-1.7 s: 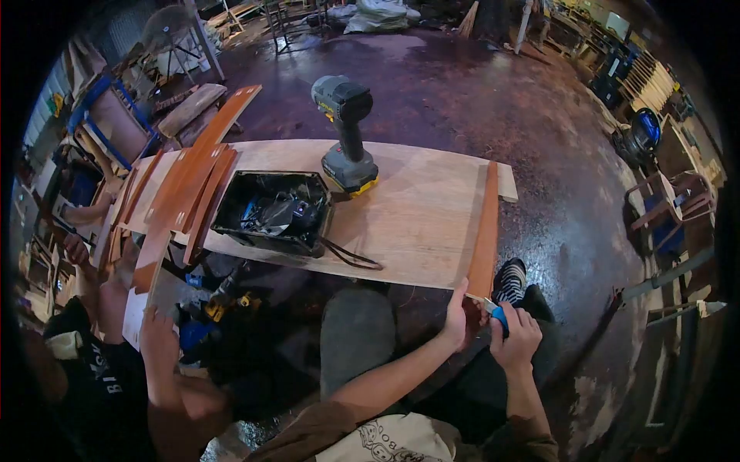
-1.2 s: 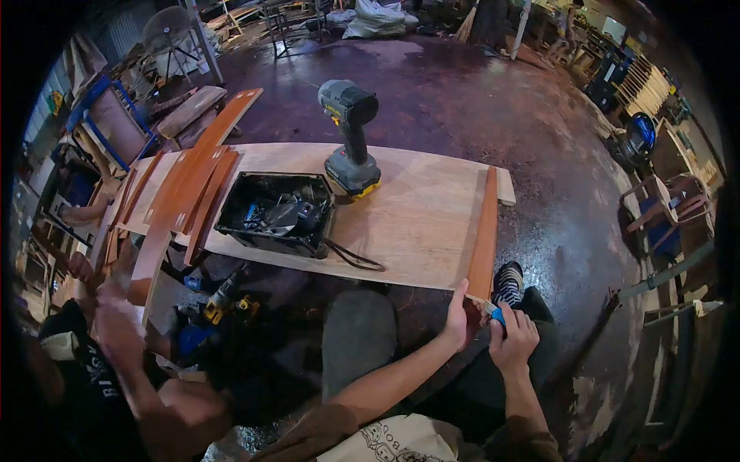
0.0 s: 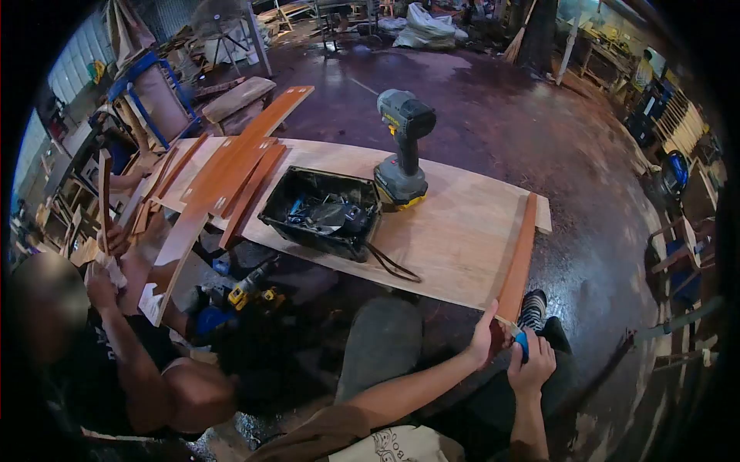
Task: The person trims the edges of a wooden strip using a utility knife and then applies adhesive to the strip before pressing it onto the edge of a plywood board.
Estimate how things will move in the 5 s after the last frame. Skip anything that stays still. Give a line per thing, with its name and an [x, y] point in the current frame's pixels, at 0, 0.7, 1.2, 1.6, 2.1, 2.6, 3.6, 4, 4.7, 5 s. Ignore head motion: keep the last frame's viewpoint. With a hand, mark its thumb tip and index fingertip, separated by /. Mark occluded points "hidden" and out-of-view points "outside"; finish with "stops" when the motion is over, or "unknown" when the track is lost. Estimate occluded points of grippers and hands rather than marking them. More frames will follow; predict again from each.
left hand: [493, 300]/[511, 313] [493, 298]/[508, 322] [495, 297]/[512, 323] [496, 299]/[509, 328] [496, 299]/[505, 331] [494, 304]/[515, 312] [499, 303]/[519, 323] [499, 302]/[519, 323] [499, 302]/[517, 327] [500, 301]/[518, 321]

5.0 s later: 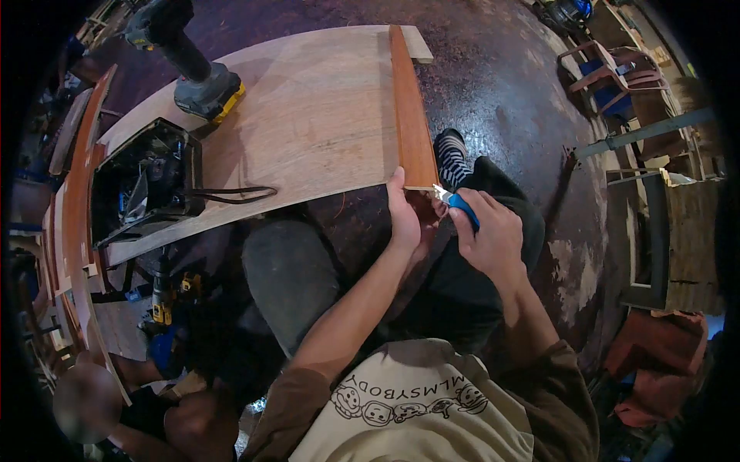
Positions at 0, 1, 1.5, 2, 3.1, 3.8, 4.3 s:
reddish-brown wooden strip: [410, 110] [410, 106] [421, 119] [405, 112] [406, 113] [403, 109] [423, 128]
blue utility knife: [456, 201] [453, 189] [487, 118] [446, 202] [440, 187] [437, 175] [460, 126]
left hand: [395, 165]/[432, 180] [389, 165]/[428, 185] [393, 176]/[429, 184] [371, 170]/[418, 180] [375, 167]/[418, 182] [378, 166]/[415, 188] [384, 181]/[423, 199]
right hand: [459, 208]/[464, 192] [453, 195]/[456, 174] [487, 123]/[489, 114] [449, 208]/[450, 190] [444, 193]/[445, 174] [441, 180]/[441, 160] [460, 129]/[465, 117]

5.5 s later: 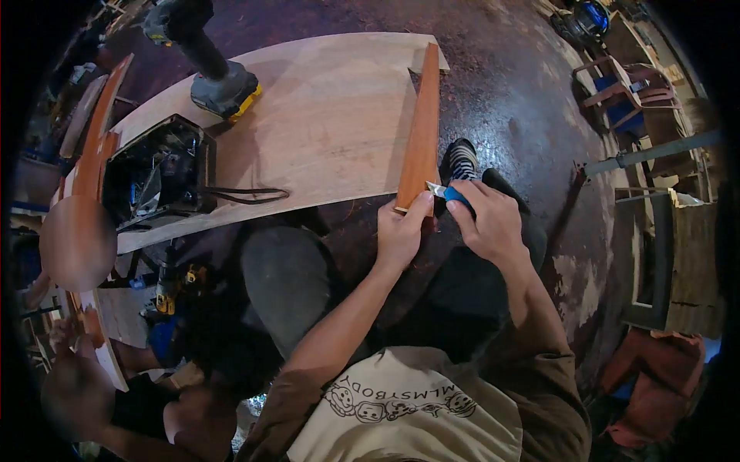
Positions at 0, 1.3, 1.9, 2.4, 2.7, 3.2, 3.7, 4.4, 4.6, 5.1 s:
blue utility knife: hidden [454, 153] [460, 163] [459, 166] [458, 165] [458, 167] stops

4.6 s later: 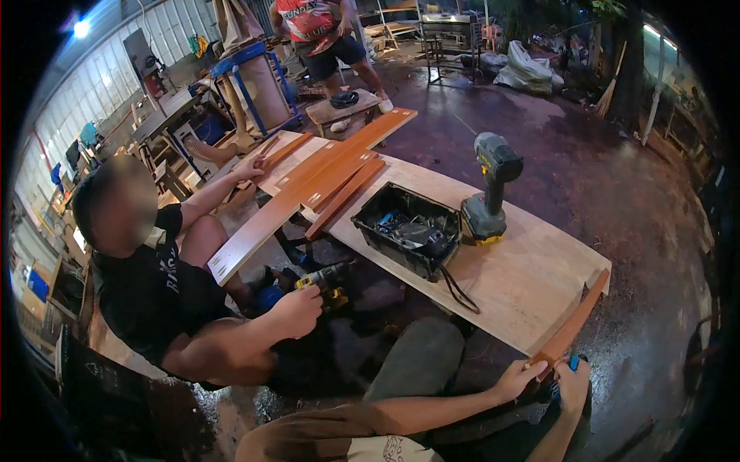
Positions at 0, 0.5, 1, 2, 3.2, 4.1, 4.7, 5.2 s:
blue utility knife: [573, 363] [574, 364] [573, 364] [574, 364] [585, 365] [559, 375] [562, 369] [564, 366]
right hand: [562, 362]/[560, 365] [559, 360]/[560, 366] [562, 361]/[560, 363] [559, 361]/[560, 365] [579, 366]/[582, 362] [560, 377]/[565, 372] [562, 371]/[568, 366] [563, 369]/[569, 363]

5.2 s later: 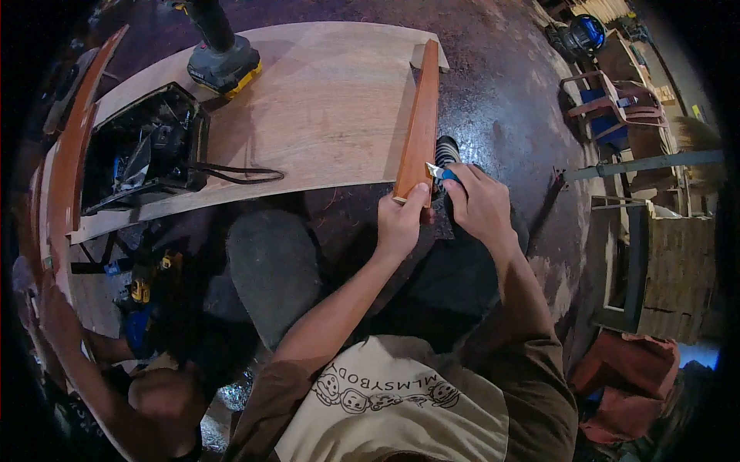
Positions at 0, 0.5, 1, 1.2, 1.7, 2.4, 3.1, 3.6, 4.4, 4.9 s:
blue utility knife: [447, 174] [446, 167] [446, 159] [448, 148] [449, 137] [469, 134] [450, 138] [464, 142] [594, 194] [459, 127]
left hand: [421, 181]/[430, 190] [422, 181]/[431, 190] [423, 181]/[432, 191] [423, 181]/[432, 191] [424, 181]/[433, 192] [398, 191]/[428, 201] [393, 165]/[429, 179] [392, 164]/[429, 176] [392, 167]/[429, 182] [395, 170]/[426, 178]
right hand: [449, 179]/[452, 168] [448, 173]/[452, 160] [448, 163]/[451, 152] [449, 152]/[452, 143] [449, 141]/[453, 132] [473, 134]/[465, 134] [431, 140]/[437, 146] [439, 147]/[442, 152] [625, 181]/[620, 185] [440, 127]/[452, 141]

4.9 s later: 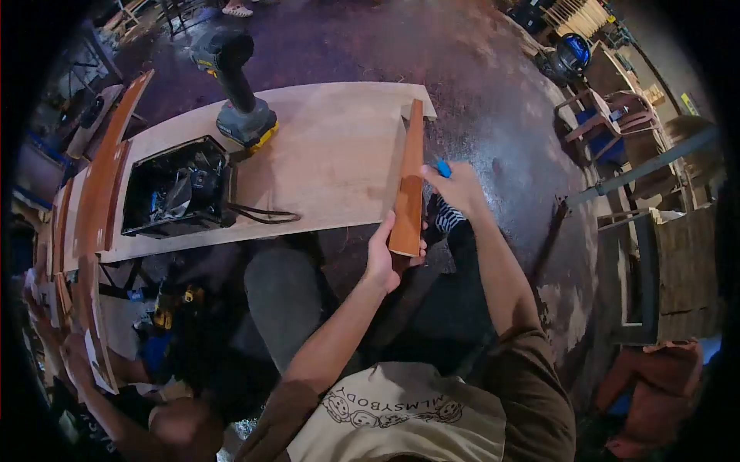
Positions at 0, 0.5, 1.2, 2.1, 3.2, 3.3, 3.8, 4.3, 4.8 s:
reddish-brown wooden strip: [410, 177] [409, 179] [410, 179] [413, 176] [414, 182] [414, 183] [412, 187] [406, 198] [405, 201]
blue utility knife: [443, 169] [453, 194] [443, 201] [439, 200] [487, 171] [484, 171] [470, 177] [464, 172] [456, 193]
right hand: [427, 171]/[439, 181] [435, 198]/[441, 203] [423, 209]/[427, 216] [423, 209]/[427, 217] [469, 169]/[469, 174] [464, 171]/[467, 176] [457, 179]/[468, 163] [459, 179]/[457, 162] [461, 193]/[458, 187]

